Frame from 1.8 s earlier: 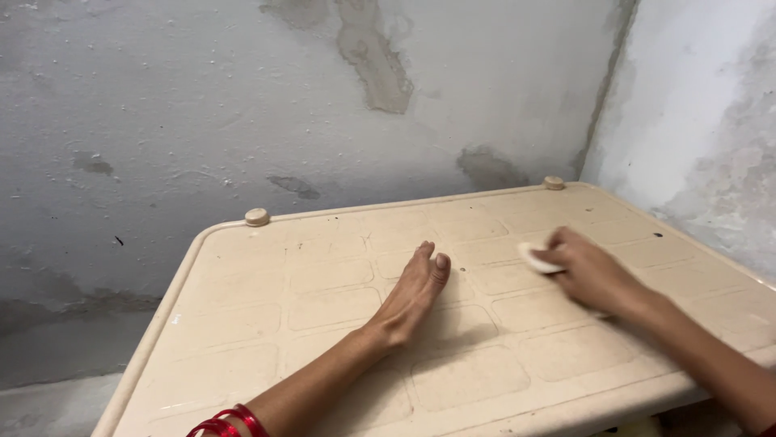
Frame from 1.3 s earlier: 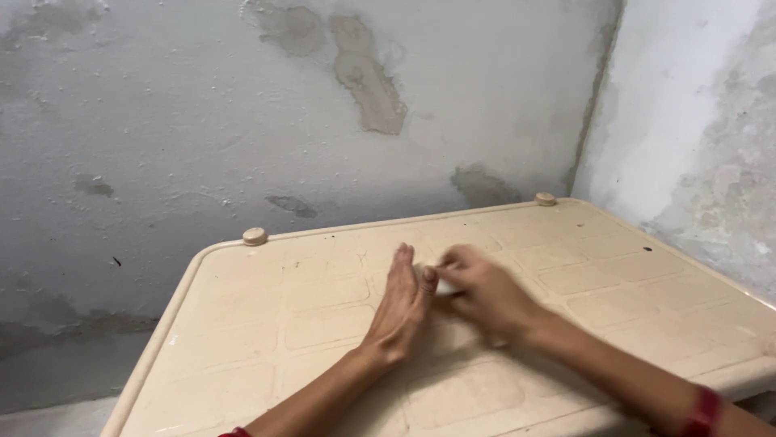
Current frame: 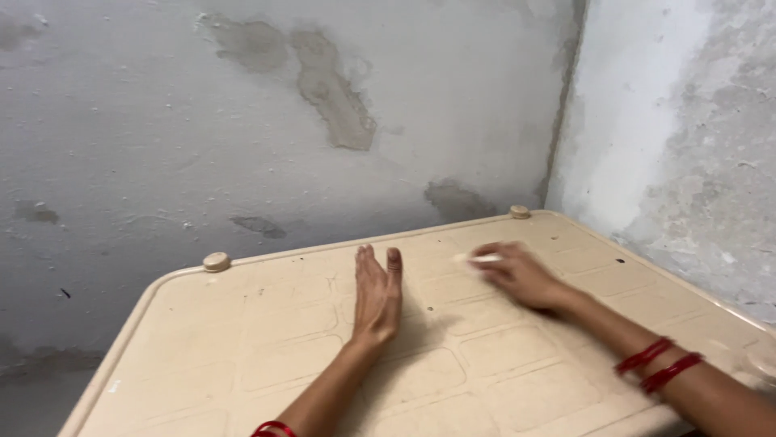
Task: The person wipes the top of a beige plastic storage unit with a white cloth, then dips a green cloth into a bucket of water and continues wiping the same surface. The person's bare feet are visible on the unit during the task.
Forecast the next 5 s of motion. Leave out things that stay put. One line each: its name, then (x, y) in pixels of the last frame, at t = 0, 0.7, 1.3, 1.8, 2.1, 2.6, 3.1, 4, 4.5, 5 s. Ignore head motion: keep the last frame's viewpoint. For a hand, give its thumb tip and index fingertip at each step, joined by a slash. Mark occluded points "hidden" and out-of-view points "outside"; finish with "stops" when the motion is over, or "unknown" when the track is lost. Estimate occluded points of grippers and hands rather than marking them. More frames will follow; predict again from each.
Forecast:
white cloth: (480, 259) (359, 262) (490, 230) (480, 254) (496, 223) (547, 212) (692, 286) (700, 297) outside outside
left hand: (394, 254)/(364, 247) (314, 239)/(288, 241) (380, 248)/(361, 249) (472, 248)/(443, 242) (518, 233)/(476, 224) (542, 255)/(498, 235) (579, 296)/(532, 257) (632, 323)/(574, 283) (659, 341)/(593, 292) (660, 343)/(590, 292)
right hand: (484, 276)/(472, 265) (319, 244)/(303, 249) (498, 241)/(495, 235) (475, 264)/(475, 251) (508, 233)/(498, 231) (558, 221)/(556, 220) (706, 302)/(702, 294) (706, 303)/(711, 307) outside outside

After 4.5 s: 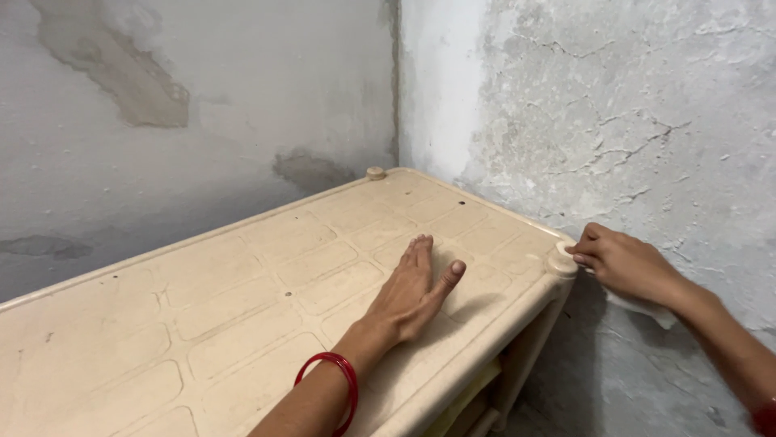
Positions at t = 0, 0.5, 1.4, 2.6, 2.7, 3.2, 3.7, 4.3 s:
white cloth: (618, 295) (569, 241) (597, 253) (541, 266) (544, 271) (523, 284) (533, 273) (519, 281)
right hand: (577, 255)/(569, 254) (575, 248)/(560, 241) (591, 243)/(573, 242) (546, 284)/(537, 278) (559, 282)/(550, 276) (534, 293)/(525, 285) (537, 286)/(524, 284) (535, 292)/(519, 291)

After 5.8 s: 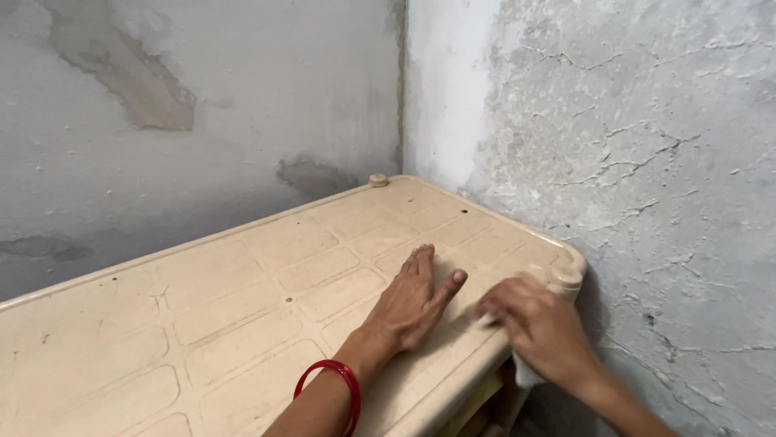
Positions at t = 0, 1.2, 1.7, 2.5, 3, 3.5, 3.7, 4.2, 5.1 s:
white cloth: (503, 330) (448, 203) (428, 194) (413, 194) stops
left hand: (464, 276)/(423, 249) (374, 261)/(330, 232) (362, 263)/(324, 240) (361, 264)/(328, 241) (361, 264)/(330, 243) (360, 265)/(332, 244) (359, 263)/(332, 243) (359, 264)/(332, 243) (345, 262)/(318, 239)
right hand: (508, 293)/(493, 296) (444, 213)/(438, 208) (436, 206)/(428, 203) (424, 205)/(408, 206) (416, 198)/(407, 205) stops

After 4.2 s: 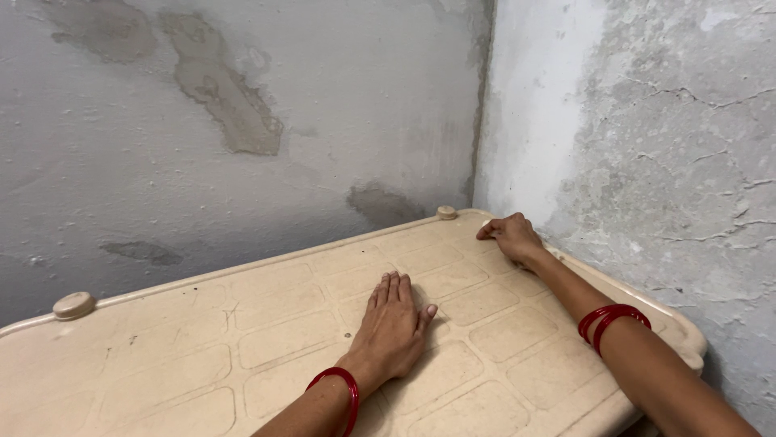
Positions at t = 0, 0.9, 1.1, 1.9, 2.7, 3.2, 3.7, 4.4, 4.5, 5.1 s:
left hand: (432, 304)/(403, 276) (416, 299)/(389, 270) stops

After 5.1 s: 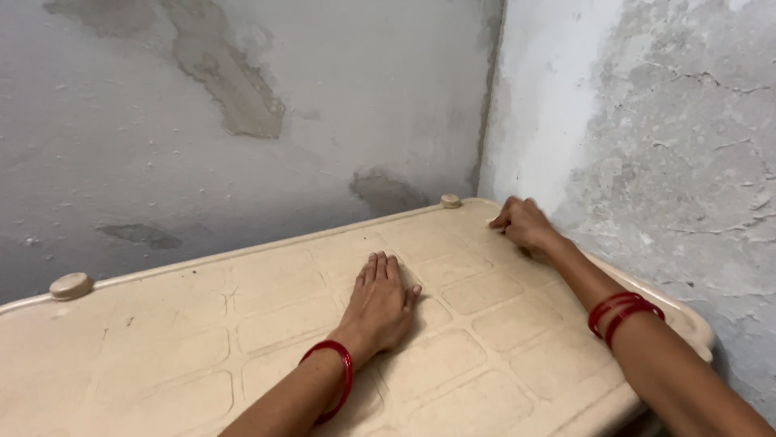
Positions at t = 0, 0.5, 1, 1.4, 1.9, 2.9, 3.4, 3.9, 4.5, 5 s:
white cloth: (496, 226) (497, 230) (496, 231) (497, 228) (483, 235) (477, 233) (436, 251) (423, 225) (407, 251) (328, 222)
left hand: (418, 286)/(391, 256) (418, 286)/(392, 257) (420, 285)/(393, 257) (417, 285)/(392, 256) (418, 284)/(393, 257) (415, 287)/(391, 262) (414, 274)/(388, 253) (270, 320)/(235, 291) (127, 333)/(88, 306) (24, 322)/(8, 336)
right hand: (508, 229)/(495, 227) (507, 229)/(487, 230) (510, 232)/(494, 231) (504, 230)/(488, 227) (501, 234)/(484, 230) (498, 238)/(469, 232) (442, 261)/(434, 252) (420, 225)/(415, 214) (358, 248)/(354, 235) (314, 233)/(324, 220)

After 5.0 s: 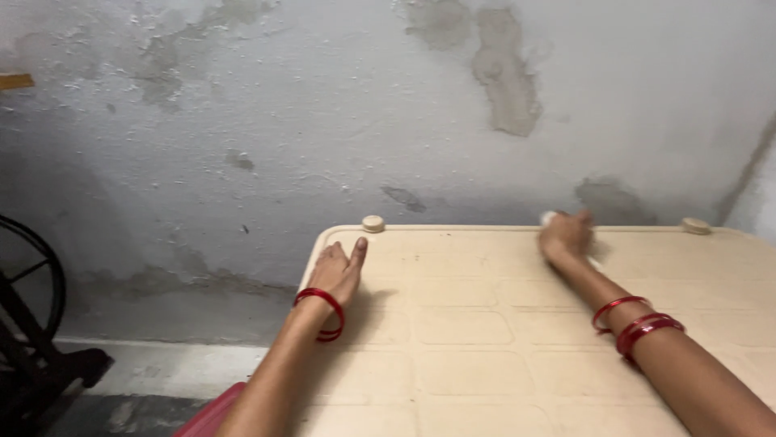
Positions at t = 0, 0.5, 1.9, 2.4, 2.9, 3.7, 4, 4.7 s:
white cloth: (553, 222) (411, 253) (306, 332) outside (638, 281) (532, 252) (435, 339) (454, 260)
left hand: (366, 241)/(338, 247) (353, 224)/(331, 239) (209, 267)/(252, 267) (287, 233)/(324, 251) (457, 239)/(448, 247) (408, 287)/(406, 266) (391, 283)/(390, 257) (386, 297)/(389, 261)
right hand: (538, 229)/(547, 219) (377, 227)/(389, 224) (314, 345)/(282, 325) outside (665, 315)/(628, 290) (533, 265)/(512, 248) (468, 328)/(430, 309) (471, 272)/(447, 261)

